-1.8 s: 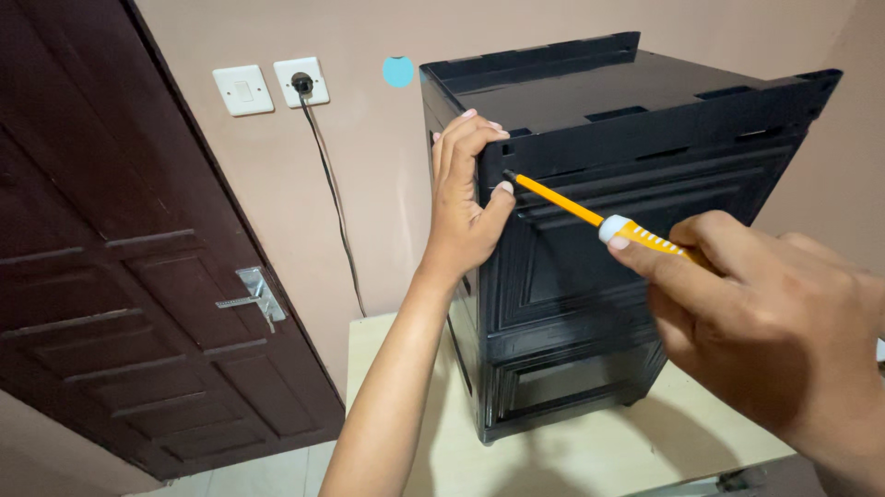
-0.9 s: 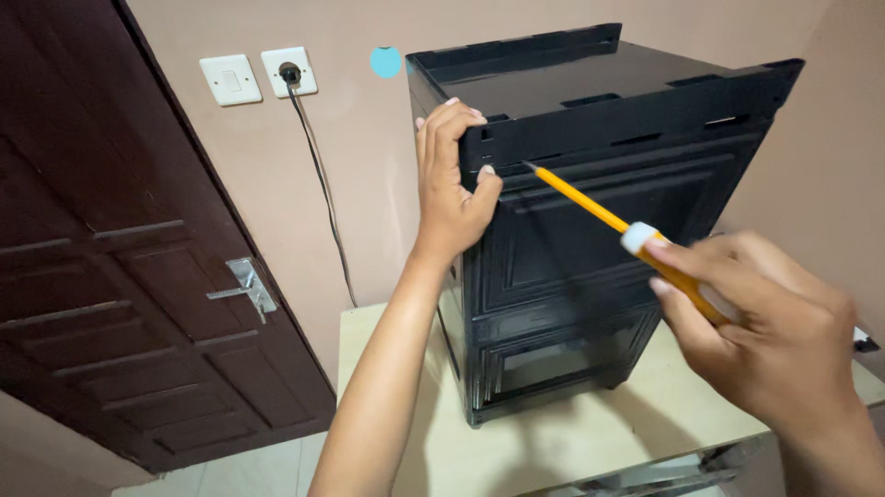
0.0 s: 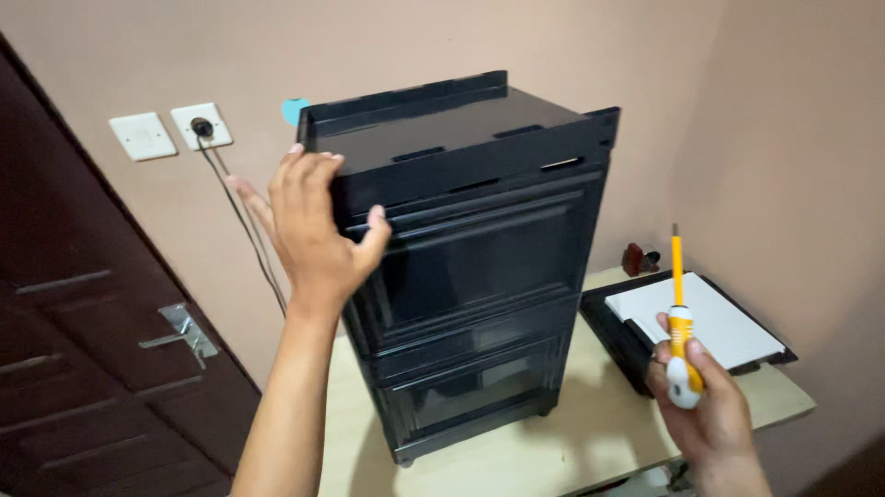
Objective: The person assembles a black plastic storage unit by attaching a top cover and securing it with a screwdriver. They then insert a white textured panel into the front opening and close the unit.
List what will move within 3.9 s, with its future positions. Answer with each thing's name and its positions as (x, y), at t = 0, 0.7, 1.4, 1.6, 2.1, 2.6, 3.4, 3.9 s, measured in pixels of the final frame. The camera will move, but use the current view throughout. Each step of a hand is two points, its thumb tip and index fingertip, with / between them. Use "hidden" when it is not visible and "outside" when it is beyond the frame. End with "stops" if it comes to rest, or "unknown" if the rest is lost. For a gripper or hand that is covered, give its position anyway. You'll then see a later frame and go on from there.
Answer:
yellow and white screwdriver: (680, 315) (666, 306) (702, 211) (697, 207) (695, 190) (700, 193) (688, 193) (694, 199)
black plastic storage unit: (463, 262) (478, 254) (490, 263) (487, 264) stops
left hand: (376, 211)/(342, 167) (579, 170)/(570, 110) (582, 158)/(566, 110) stops
right hand: (693, 345)/(661, 324) (679, 328)/(658, 308) (721, 241)/(713, 200) (719, 239)/(708, 197) (718, 230)/(708, 185) (729, 224)/(710, 185) (717, 231)/(697, 190) (714, 230)/(696, 191)

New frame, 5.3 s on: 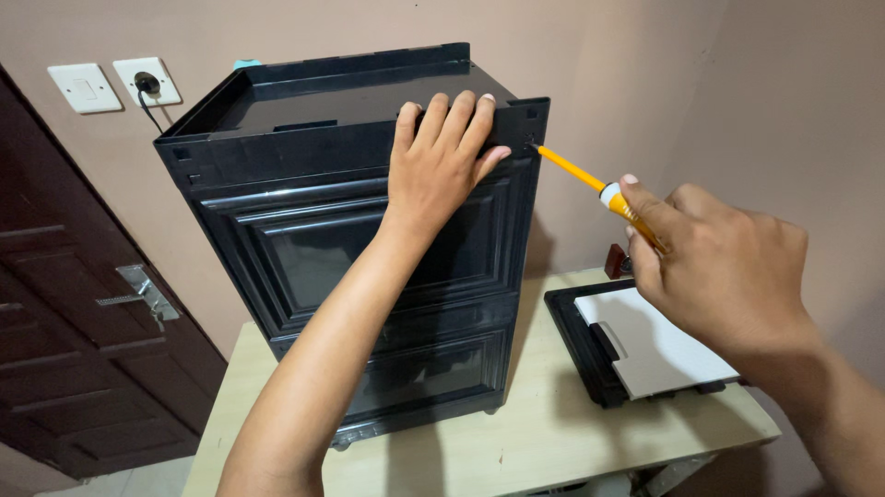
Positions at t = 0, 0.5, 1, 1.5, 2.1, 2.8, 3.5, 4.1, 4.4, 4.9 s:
yellow and white screwdriver: (613, 196) (612, 211) (601, 260) (547, 258) (432, 295) (281, 272) (529, 258) (551, 266) (547, 262) (528, 296)
black plastic storage unit: (380, 248) (377, 248) (386, 246) (384, 247) (345, 242) (275, 240) (300, 257) (384, 242) (386, 237) (366, 237)
left hand: (509, 148)/(483, 97) (509, 146)/(486, 95) (427, 153)/(410, 102) (262, 189)/(206, 136) (204, 212)/(202, 159) (185, 212)/(178, 167) (208, 230)/(164, 162) (330, 354)/(255, 336) (377, 359)/(273, 343) (346, 348)/(254, 308)
right hand: (644, 239)/(627, 191) (621, 241)/(616, 210) (612, 287)/(598, 272) (556, 292)/(551, 266) (436, 325)/(440, 289) (293, 299)/(291, 256) (502, 279)/(507, 273) (527, 269)/(533, 255) (521, 269)/(528, 260) (490, 311)/(505, 300)

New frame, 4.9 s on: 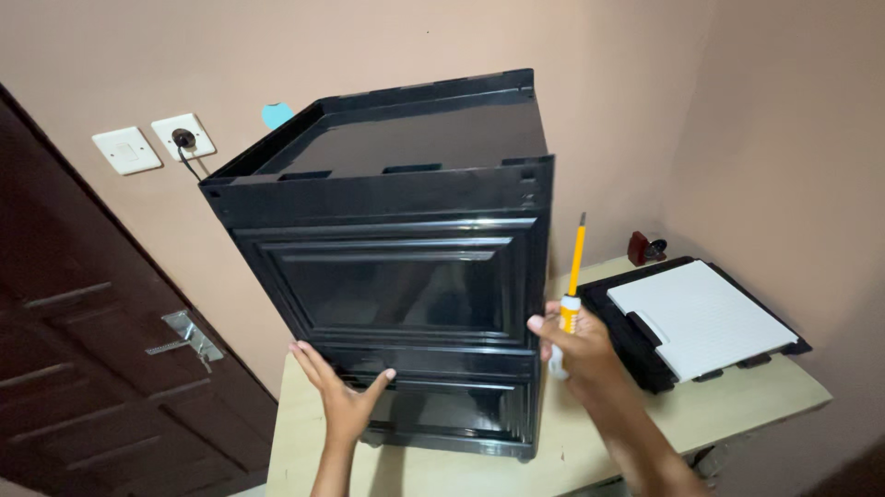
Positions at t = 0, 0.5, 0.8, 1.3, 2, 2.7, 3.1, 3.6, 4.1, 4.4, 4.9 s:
yellow and white screwdriver: (570, 304) (569, 342) (584, 281) (547, 231) (566, 251) (566, 311) (560, 329) (580, 359) (595, 358) (599, 326) (596, 295)
black plastic storage unit: (401, 262) (403, 275) (396, 271) (393, 255) (420, 258) (404, 280) (397, 279) (403, 286) (413, 284) (413, 284) (406, 280)
left hand: (392, 373)/(299, 344) (391, 376)/(306, 342) (497, 383)/(394, 350) (518, 359)/(445, 359) (454, 388)/(402, 367) (348, 396)/(320, 366) (330, 393)/(308, 362) (331, 392)/(267, 375) (393, 408)/(295, 406) (505, 401)/(419, 376) (559, 310)/(517, 284)
right hand: (534, 323)/(546, 310) (541, 347)/(533, 337) (558, 287)/(561, 278) (528, 242)/(534, 232) (540, 263)/(552, 256) (530, 328)/(544, 315) (522, 344)/(537, 330) (541, 369)/(550, 348) (566, 365)/(567, 347) (576, 330)/(570, 317) (579, 305)/(569, 296)

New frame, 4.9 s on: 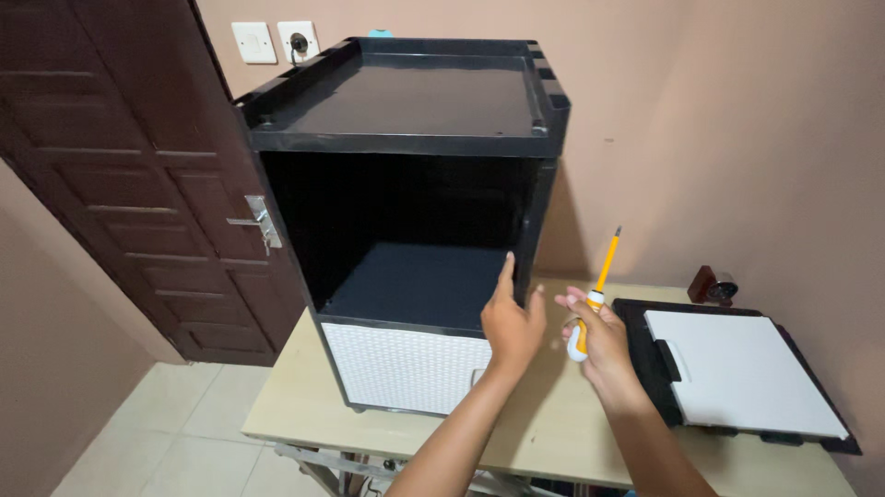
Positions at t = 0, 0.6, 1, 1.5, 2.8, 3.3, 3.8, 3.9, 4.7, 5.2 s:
yellow and white screwdriver: (595, 298) (596, 289) (589, 304) (604, 292) (658, 172) (645, 178) (639, 172) (639, 171) (640, 165) (666, 167)
black plastic storage unit: (415, 221) (410, 230) (429, 233) (431, 236) (445, 219) (428, 229) stops
left hand: (539, 292)/(508, 254) (517, 301)/(515, 304) (488, 309)/(481, 322) (425, 327)/(425, 326) (561, 122)/(540, 96) (542, 128)/(510, 93) (551, 127)/(513, 93) (550, 128)/(511, 97) (551, 135)/(511, 104) (552, 135)/(518, 99)
right hand: (572, 301)/(570, 291) (575, 291)/(570, 280) (569, 308)/(564, 293) (581, 294)/(577, 279) (670, 193)/(656, 165) (666, 197)/(645, 175) (666, 193)/(644, 177) (667, 193)/(643, 177) (676, 185)/(646, 176) (683, 186)/(675, 161)

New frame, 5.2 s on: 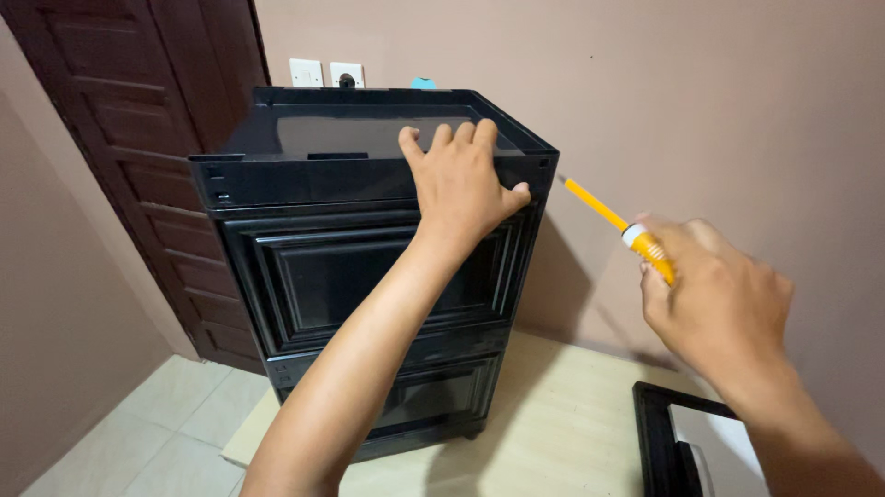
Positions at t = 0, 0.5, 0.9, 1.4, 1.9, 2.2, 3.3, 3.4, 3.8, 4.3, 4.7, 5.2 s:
yellow and white screwdriver: (635, 236) (571, 176) (567, 174) (569, 176) (500, 302) (340, 294) (283, 289) (248, 308) (176, 296) (170, 280) (160, 278) (185, 294)
black plastic storage unit: (380, 262) (376, 261) (373, 263) (377, 258) (342, 266) (309, 269) (258, 280) (259, 278) (253, 277) stops
left hand: (523, 187)/(487, 145) (519, 186)/(492, 155) (517, 186)/(489, 156) (515, 190)/(489, 146) (251, 207)/(160, 157) (218, 208)/(181, 144) (183, 207)/(157, 144) (184, 208)/(160, 145) (180, 207)/(149, 141) (177, 209)/(157, 155) stops
right hand: (652, 260)/(645, 231) (540, 196)/(546, 180) (535, 190)/(542, 177) (538, 191)/(549, 180) (501, 324)/(502, 290) (362, 339)/(361, 291) (284, 336)/(305, 300) (249, 355)/(265, 315) (180, 349)/(182, 302) (175, 332)/(182, 280) (163, 329)/(174, 280) (195, 341)/(189, 305)

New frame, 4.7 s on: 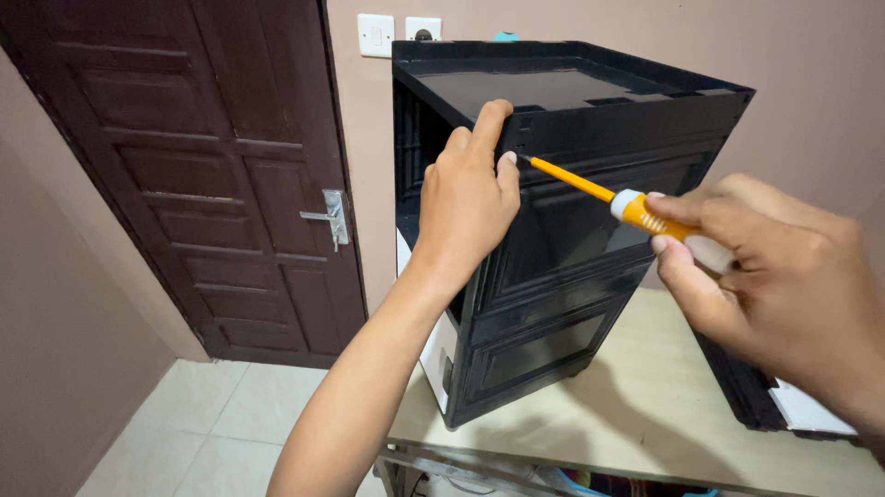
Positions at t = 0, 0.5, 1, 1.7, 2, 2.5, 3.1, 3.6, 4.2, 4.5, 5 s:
yellow and white screwdriver: (626, 206) (613, 224) (670, 229) (585, 135) (597, 204) (678, 405) (664, 390) (687, 352) (663, 385) (670, 385) (707, 370)
black plastic storage unit: (546, 228) (547, 229) (552, 226) (553, 224) (555, 228) (541, 234) (566, 230) (571, 234) (575, 234) (582, 238) (609, 235)
left hand: (508, 156)/(504, 103) (506, 158)/(504, 106) (516, 156)/(479, 145) (524, 162)/(510, 185) (521, 182)/(508, 186) (502, 322)/(470, 293) (648, 348)/(635, 327) (687, 337)/(677, 311) (502, 271)/(459, 256) (481, 279)/(475, 266) (519, 313)/(502, 287)
right hand: (665, 247)/(658, 203) (638, 265)/(640, 231) (643, 256)/(644, 221) (560, 155)/(586, 105) (578, 221)/(610, 177) (676, 412)/(681, 393) (644, 393)/(659, 378) (627, 388)/(657, 367) (628, 373)/(641, 380) (637, 374)/(647, 385) (675, 364)/(680, 365)

